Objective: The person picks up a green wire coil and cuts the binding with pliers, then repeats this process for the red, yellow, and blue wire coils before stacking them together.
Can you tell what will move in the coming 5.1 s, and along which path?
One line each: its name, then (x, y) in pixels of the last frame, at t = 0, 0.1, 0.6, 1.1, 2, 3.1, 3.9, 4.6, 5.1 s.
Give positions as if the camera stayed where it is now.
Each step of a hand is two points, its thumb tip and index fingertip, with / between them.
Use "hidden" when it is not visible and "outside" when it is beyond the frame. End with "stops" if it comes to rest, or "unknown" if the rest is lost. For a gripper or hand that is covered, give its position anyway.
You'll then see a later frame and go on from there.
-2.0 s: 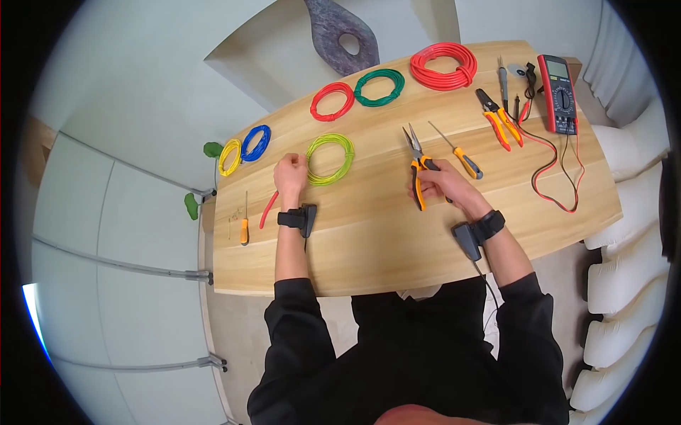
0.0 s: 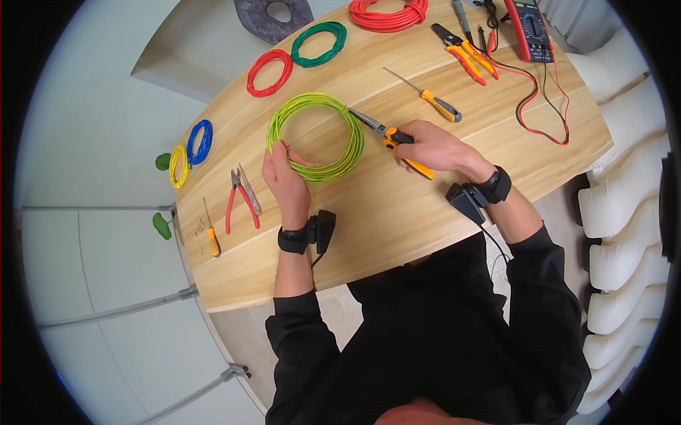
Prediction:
yellow-green wire coil: hidden (315, 137) (314, 138) (308, 139) (311, 133) (304, 146) (304, 140) stops
orange and black long-nose pliers: (392, 137) (391, 138) (393, 139) (390, 140) (383, 147) (378, 157) (362, 177) (369, 174) (368, 174)
right hand: (398, 152)/(404, 159) (398, 152)/(405, 159) (396, 153)/(403, 160) (396, 152)/(395, 157) (397, 167)/(371, 148) (394, 167)/(364, 144) (378, 201)/(355, 191) (378, 192)/(358, 189) (377, 194)/(357, 192)

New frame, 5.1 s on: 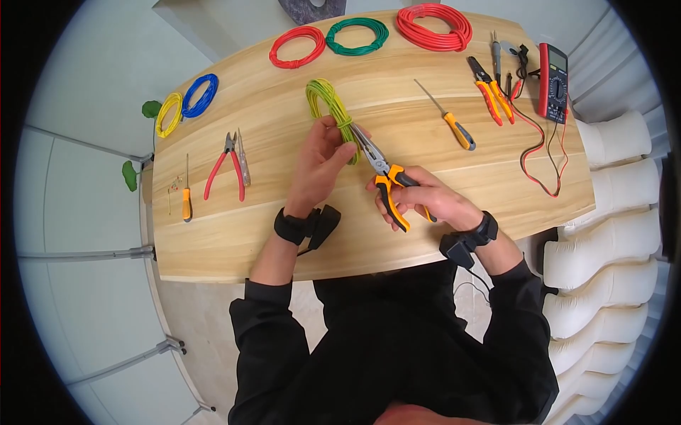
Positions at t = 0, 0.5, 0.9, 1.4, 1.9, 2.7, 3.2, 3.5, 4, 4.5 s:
orange and black long-nose pliers: (388, 174) (388, 174) (390, 174) (391, 176) (390, 176) (397, 171) stops
right hand: (393, 196)/(371, 189) (394, 196)/(372, 189) (397, 193)/(375, 187) (395, 193)/(375, 191) (396, 194)/(375, 189) (402, 189)/(399, 181) (403, 188)/(394, 179) (403, 189)/(392, 183) (407, 188)/(403, 182) (408, 187)/(402, 174)

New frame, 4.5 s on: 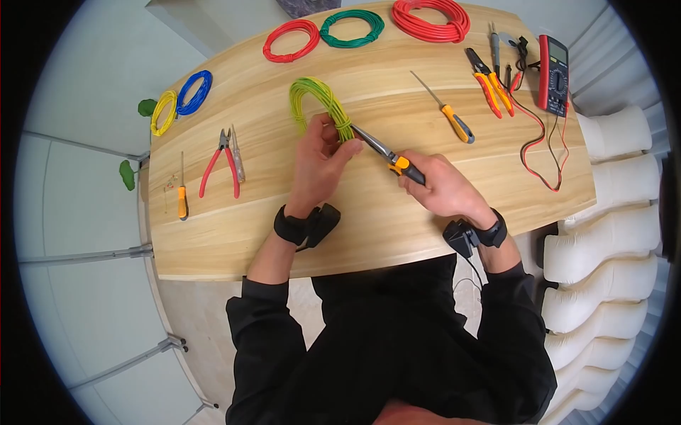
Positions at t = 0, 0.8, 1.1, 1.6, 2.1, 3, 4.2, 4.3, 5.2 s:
yellow-green wire coil: (321, 115) (330, 114) (335, 114) (339, 113) (337, 113) (327, 116) (336, 112) stops
orange and black long-nose pliers: (398, 163) (392, 167) (393, 168) (394, 169) (396, 169) (396, 166) (396, 170) (397, 170) (403, 150)
left hand: (357, 141)/(345, 121) (350, 138)/(345, 117) (350, 140)/(347, 114) (351, 140)/(350, 110) (353, 141)/(350, 110) (359, 142)/(350, 114) (353, 136)/(351, 118) (350, 134)/(347, 116) (333, 127)/(344, 120)
right hand: (405, 181)/(399, 168) (394, 187)/(386, 182) (395, 186)/(380, 179) (396, 186)/(378, 180) (399, 187)/(381, 180) (401, 186)/(401, 183) (399, 192)/(395, 186) (401, 194)/(397, 187) (406, 171)/(398, 168)

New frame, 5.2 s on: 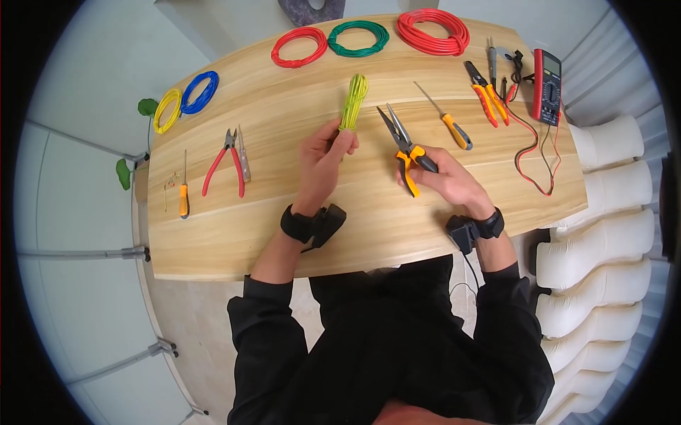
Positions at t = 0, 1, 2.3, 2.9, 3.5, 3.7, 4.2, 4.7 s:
yellow-green wire coil: (352, 114) (369, 143) (364, 156) (351, 147) (349, 138) (351, 136) (353, 149) (354, 154)
orange and black long-nose pliers: (409, 153) (421, 136) (418, 162) (413, 150) (412, 147) (413, 151) (410, 150) (416, 142)
left hand: (346, 129)/(356, 123) (391, 189)/(397, 173) (340, 138)/(338, 132) (339, 129)/(336, 117) (322, 121)/(333, 116) (332, 126)/(336, 108) (341, 137)/(342, 121) (344, 141)/(346, 121)
right hand: (411, 173)/(404, 171) (416, 157)/(406, 150) (406, 181)/(399, 157) (413, 173)/(399, 146) (417, 170)/(402, 144) (418, 169)/(402, 141) (425, 161)/(409, 132) (432, 153)/(421, 125)

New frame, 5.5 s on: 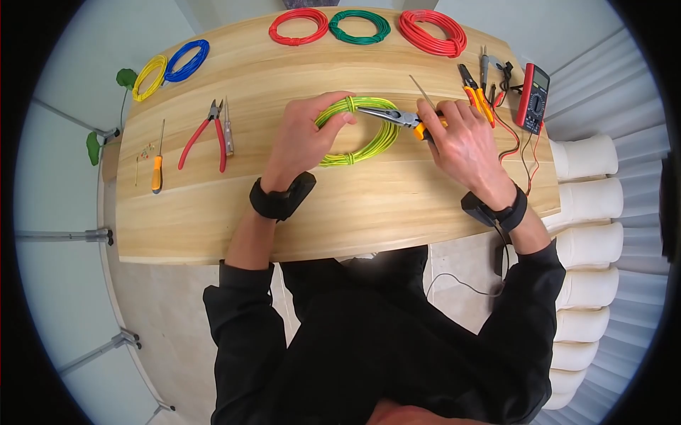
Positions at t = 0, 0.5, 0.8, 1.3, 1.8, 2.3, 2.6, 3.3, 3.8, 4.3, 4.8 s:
yellow-green wire coil: (355, 131) (356, 130) (356, 131) (357, 132) (359, 132) (359, 131) (359, 132) (357, 132) (333, 121) (302, 103) (268, 83)
orange and black long-nose pliers: (416, 122) (416, 121) (416, 123) (421, 126) (423, 113) (423, 127) (423, 132) (430, 105) (421, 112) stops
left hand: (347, 114)/(353, 94) (347, 114)/(352, 96) (347, 114)/(352, 95) (352, 116)/(355, 95) (348, 115)/(354, 97) (355, 118)/(356, 99) (358, 120)/(356, 101) (356, 116)/(350, 105) (309, 85)/(312, 98) (266, 86)/(273, 92) (245, 63)/(245, 72)
right hand: (439, 129)/(425, 103) (438, 126)/(421, 101) (436, 130)/(422, 105) (440, 139)/(422, 115) (447, 129)/(431, 119) (438, 148)/(418, 123) (440, 148)/(424, 111) (425, 120)/(418, 106) (418, 123)/(405, 114) (419, 125)/(407, 118) (418, 125)/(406, 120)

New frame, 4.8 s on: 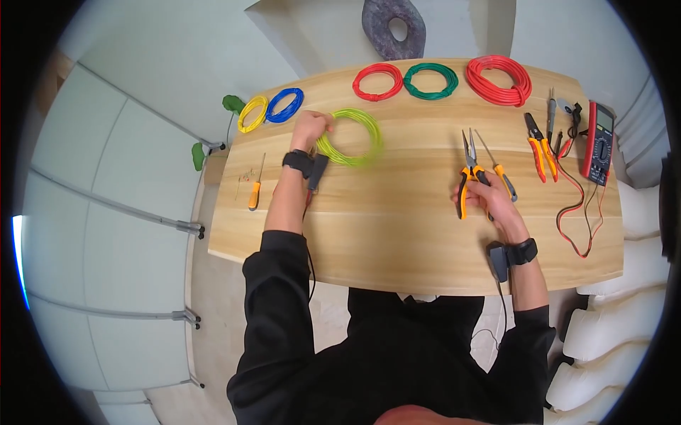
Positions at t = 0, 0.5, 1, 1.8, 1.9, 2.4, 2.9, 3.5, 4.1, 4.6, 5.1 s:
yellow-green wire coil: (349, 137) (328, 107) (333, 104) stops
orange and black long-nose pliers: (472, 172) (473, 171) (473, 171) (472, 172) (471, 172) (472, 170) (471, 169) (467, 172) (462, 179) (459, 187) (447, 216)
blue wire coil: (284, 105) (284, 105) (284, 105) (286, 121) (282, 114) (341, 123) (388, 156) (403, 173) (409, 178) (408, 178) (402, 179)
left hand: (330, 118)/(331, 125) (301, 100)/(301, 96) (290, 89)/(288, 86) (300, 126)/(290, 122) (294, 119)/(286, 118) (298, 119)/(308, 125) (347, 144)/(357, 156) (372, 151)/(383, 163) (381, 155)/(395, 164) (381, 157)/(395, 166) (380, 150)/(390, 162)
right hand: (470, 182)/(462, 176) (470, 181)/(463, 176) (471, 181)/(462, 174) (470, 184)/(462, 175) (470, 183)/(462, 175) (470, 180)/(463, 176) (468, 179)/(462, 177) (465, 184)/(458, 180) (459, 192)/(452, 184) (458, 200)/(450, 191) (454, 230)/(447, 212)

